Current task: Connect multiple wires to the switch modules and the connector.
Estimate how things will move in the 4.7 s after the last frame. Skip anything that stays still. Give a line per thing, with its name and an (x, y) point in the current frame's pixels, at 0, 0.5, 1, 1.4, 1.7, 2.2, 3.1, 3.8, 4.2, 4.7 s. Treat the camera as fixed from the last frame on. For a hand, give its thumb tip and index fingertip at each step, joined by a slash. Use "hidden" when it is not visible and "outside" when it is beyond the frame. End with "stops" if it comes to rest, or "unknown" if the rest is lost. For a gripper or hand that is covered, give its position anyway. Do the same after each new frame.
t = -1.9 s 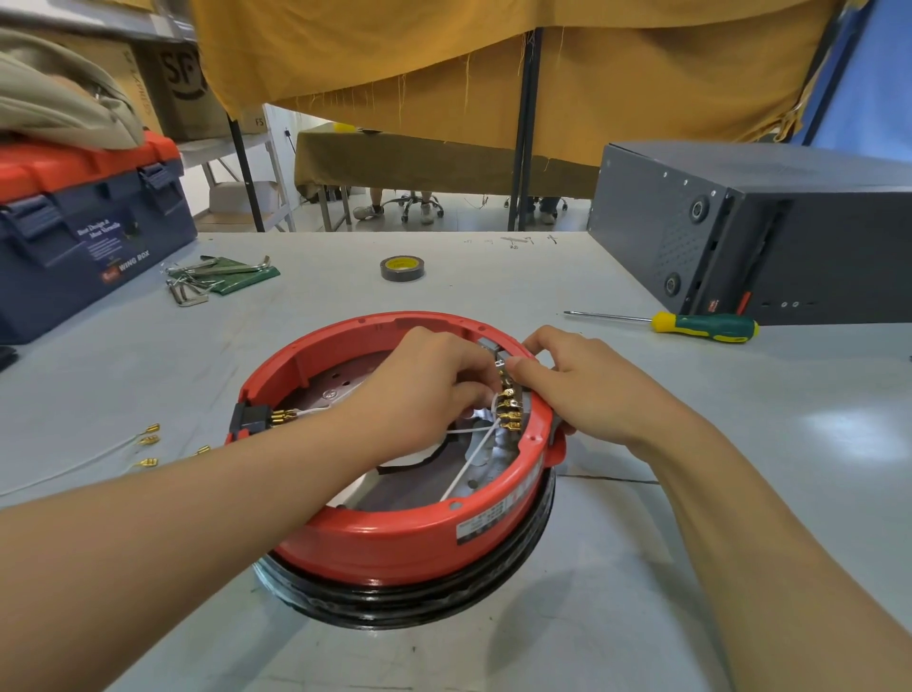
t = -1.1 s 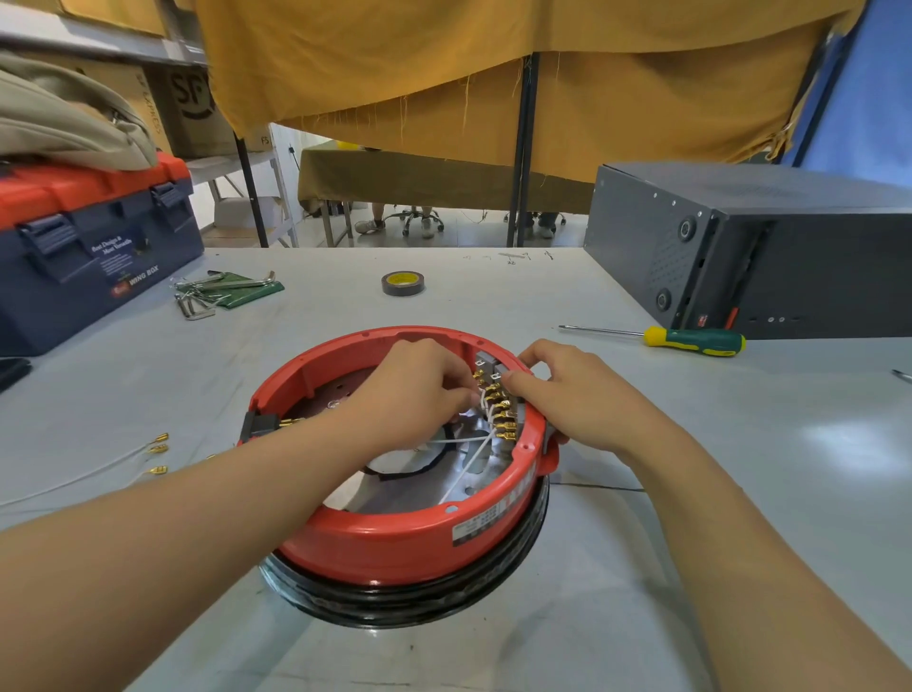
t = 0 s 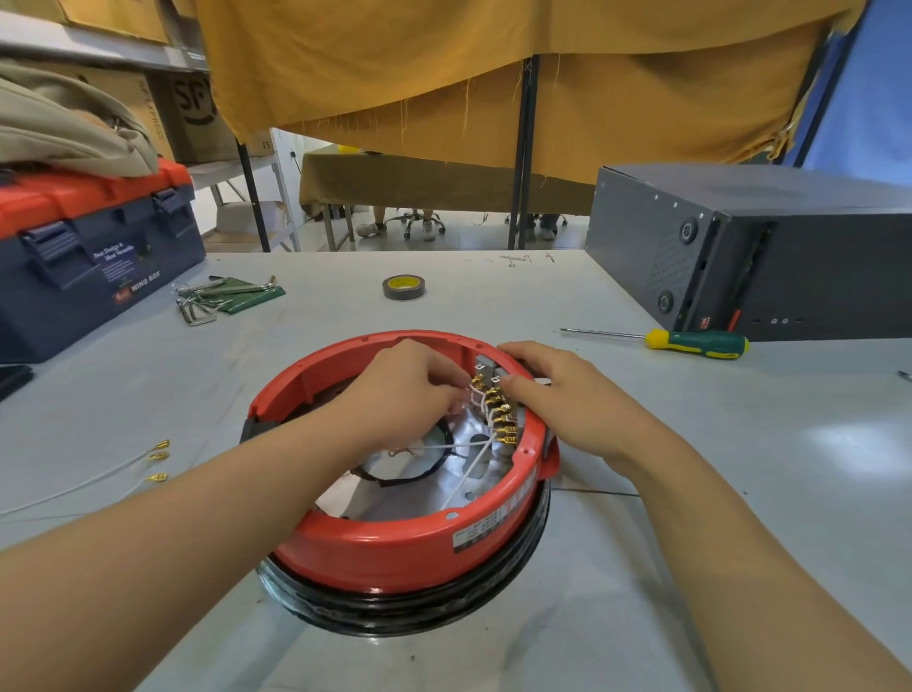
round red cooker housing with black base: (400, 479) (399, 482) (399, 481) (404, 483) (409, 483) (415, 481) (416, 483) (399, 521) (407, 522) (406, 515)
bent white wire with brass terminals: (469, 390) (472, 390) (473, 390) (468, 390) (407, 384) (407, 384) (407, 384) (407, 384) hidden hidden
short white wire with ring terminal: hidden hidden hidden hidden hidden (170, 488) (187, 418) (366, 400) (445, 403) (446, 410)
left hand: (456, 385)/(477, 381) (472, 376)/(476, 393) (472, 376)/(478, 390) (465, 370)/(468, 390) (360, 357)/(374, 352) (165, 482)/(174, 473) (196, 396)/(208, 374) (370, 387)/(395, 380) (469, 403)/(477, 392) (483, 404)/(487, 397)
right hand: (498, 369)/(479, 349) (500, 372)/(482, 351) (506, 372)/(480, 353) (502, 371)/(485, 352) (509, 381)/(492, 364) (502, 384)/(476, 367) (501, 381)/(476, 364) (482, 371)/(488, 374) (494, 373)/(491, 377) (498, 371)/(493, 380)

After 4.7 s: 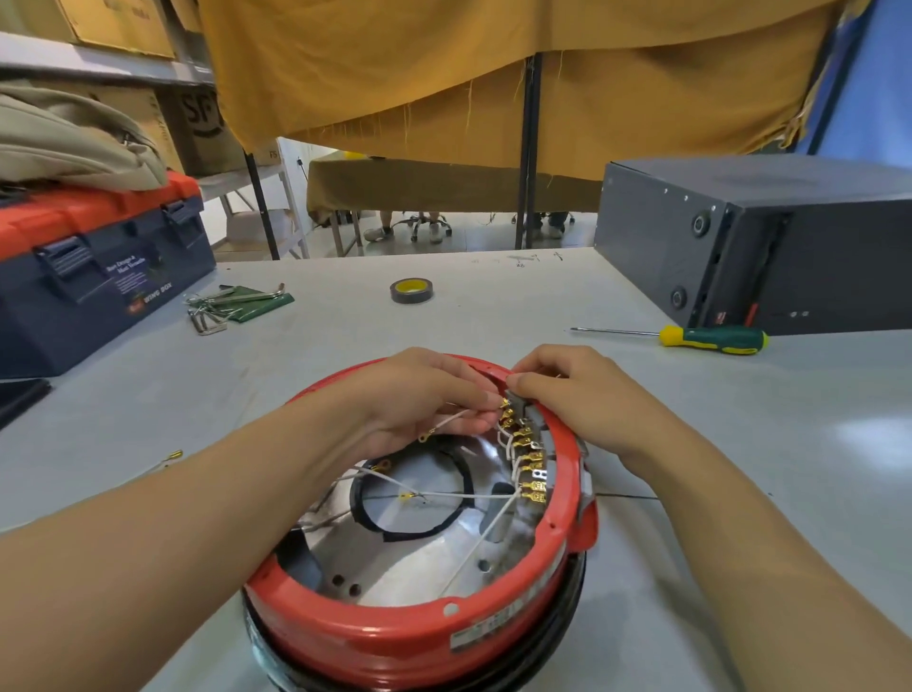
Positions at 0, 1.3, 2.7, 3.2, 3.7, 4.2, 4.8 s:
short white wire with ring terminal: (456, 415) (458, 421) (461, 420) (461, 428) (496, 415) (499, 415) (476, 405)
long white wire with brass terminals: (142, 474) (142, 474) (142, 474) (142, 474) (142, 474) (142, 474) (91, 498)
left hand: (493, 408)/(498, 401) (492, 411)/(499, 407) (498, 407)/(502, 398) (490, 411)/(498, 423) (499, 399)/(501, 414) (500, 397)/(504, 414) (311, 375)/(320, 379)
right hand: (509, 374)/(504, 383) (507, 373)/(502, 386) (507, 373)/(502, 387) (505, 371)/(528, 387) (504, 374)/(523, 390) (505, 372)/(526, 388) (510, 374)/(494, 371)

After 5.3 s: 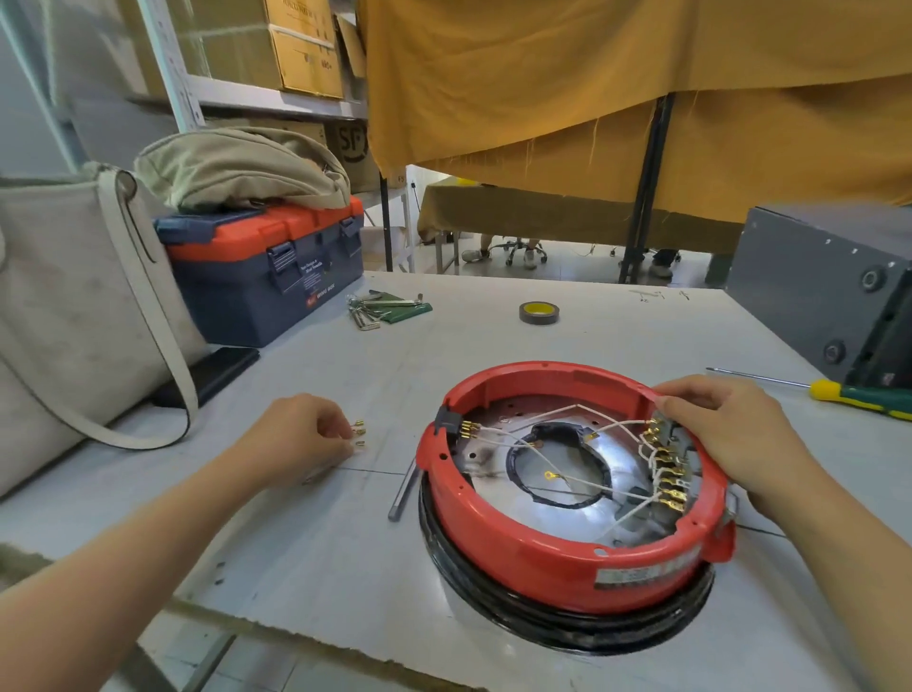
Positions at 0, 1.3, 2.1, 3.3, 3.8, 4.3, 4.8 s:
round red cooker housing with black base: (571, 499) (573, 491) (571, 488) (549, 490) (546, 490) stops
long white wire with brass terminals: (306, 449) (323, 450) (324, 438) (614, 400) (601, 403) (633, 414) (637, 415)
left hand: (353, 446)/(350, 440) (355, 414)/(355, 420) (354, 403)/(356, 412) (641, 414)/(658, 417) (648, 426)/(658, 428) (647, 430)/(658, 427) (648, 431)/(656, 436)
right hand: (655, 399)/(642, 398) (660, 396)/(650, 395) (663, 395)/(654, 390) (664, 395)/(639, 380) stops

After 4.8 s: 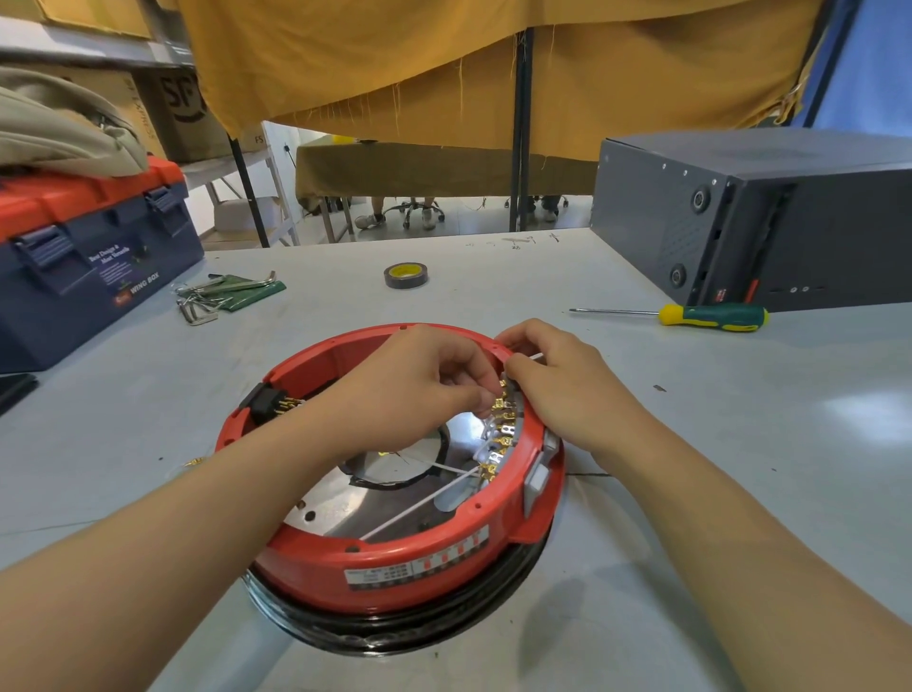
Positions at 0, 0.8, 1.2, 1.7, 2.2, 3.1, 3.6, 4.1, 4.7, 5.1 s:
right hand: (509, 347)/(487, 333) (506, 346)/(487, 333) (507, 346)/(486, 333) (505, 343)/(486, 332) (505, 345)/(487, 333) (506, 344)/(486, 332) (504, 343)/(488, 328) (508, 341)/(489, 329) (507, 337)/(496, 346) (523, 321)/(551, 376)

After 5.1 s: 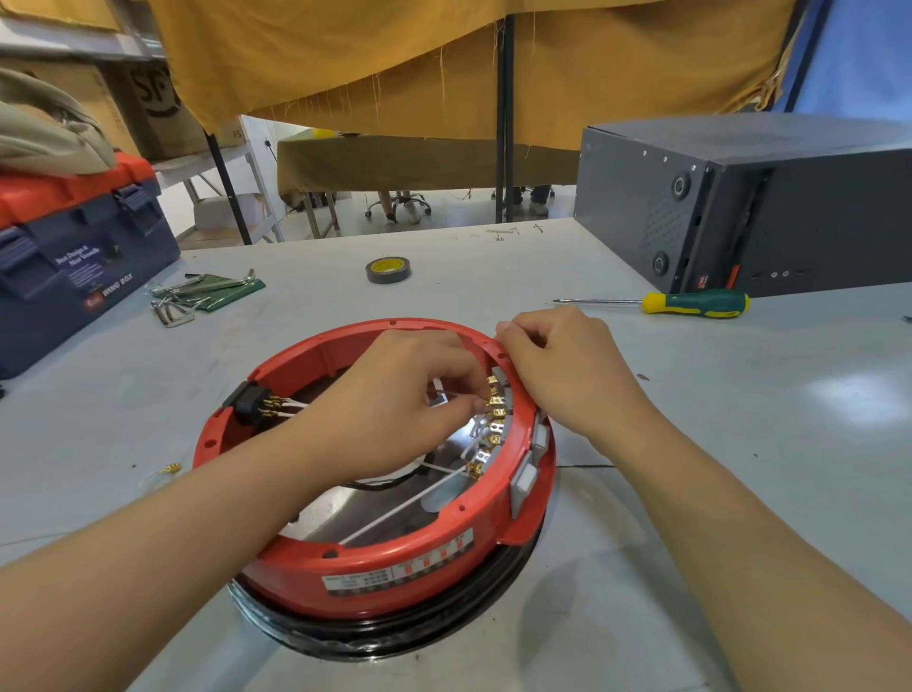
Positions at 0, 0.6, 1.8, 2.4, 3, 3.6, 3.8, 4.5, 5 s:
round red cooker housing with black base: (375, 482) (375, 483) (374, 482) (374, 484) (372, 484) (372, 482) (372, 482) (386, 474) (406, 466)
long white wire with brass terminals: (439, 388) (444, 389) (446, 387) (440, 389) (442, 392) (441, 390) (438, 390) (394, 392) (394, 392)
short white wire with brass terminals: hidden hidden hidden hidden hidden hidden hidden (104, 530) (91, 495)
left hand: (483, 396)/(487, 404) (489, 393)/(494, 404) (489, 388)/(496, 404) (489, 394)/(488, 407) (488, 391)/(490, 408) (486, 393)/(488, 406) (482, 394)/(491, 403) (204, 386)/(222, 374) (158, 467)/(151, 476)
right hand: (503, 314)/(531, 369) (498, 313)/(515, 360) (505, 307)/(507, 354) (481, 336)/(484, 351) (490, 340)/(490, 352) (489, 338)/(490, 351) (473, 347)/(486, 354) (475, 355)/(457, 319) (486, 357)/(452, 345)

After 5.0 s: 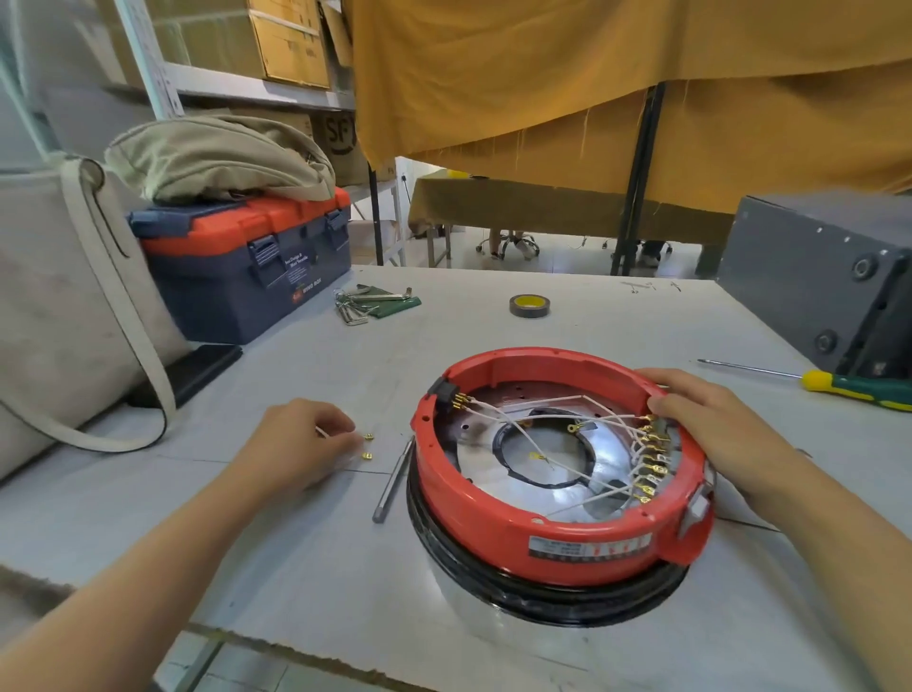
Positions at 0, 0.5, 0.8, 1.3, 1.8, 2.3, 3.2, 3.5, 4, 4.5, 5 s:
round red cooker housing with black base: (559, 481) (550, 480) (546, 481) (541, 487) (535, 486) stops
short white wire with brass terminals: (339, 441) (345, 413) (448, 399) (603, 443) (624, 448) (623, 456) (613, 475) stops
left hand: (364, 433)/(359, 439) (366, 392)/(374, 391) (464, 363)/(481, 364) (633, 423)/(638, 427) (641, 432)/(644, 442) (640, 437)/(650, 445) (634, 437)/(650, 446) (631, 445)/(641, 453) (637, 443)/(652, 453) stops
right hand: (649, 400)/(618, 383) (643, 392)/(634, 396) (642, 389)/(657, 414) (642, 384)/(623, 396) (637, 384)/(633, 402) (638, 384)/(635, 403) (637, 386)/(633, 402) (637, 385)/(631, 398) (636, 384)/(634, 406) (641, 380)/(635, 403) (646, 381)/(635, 389)

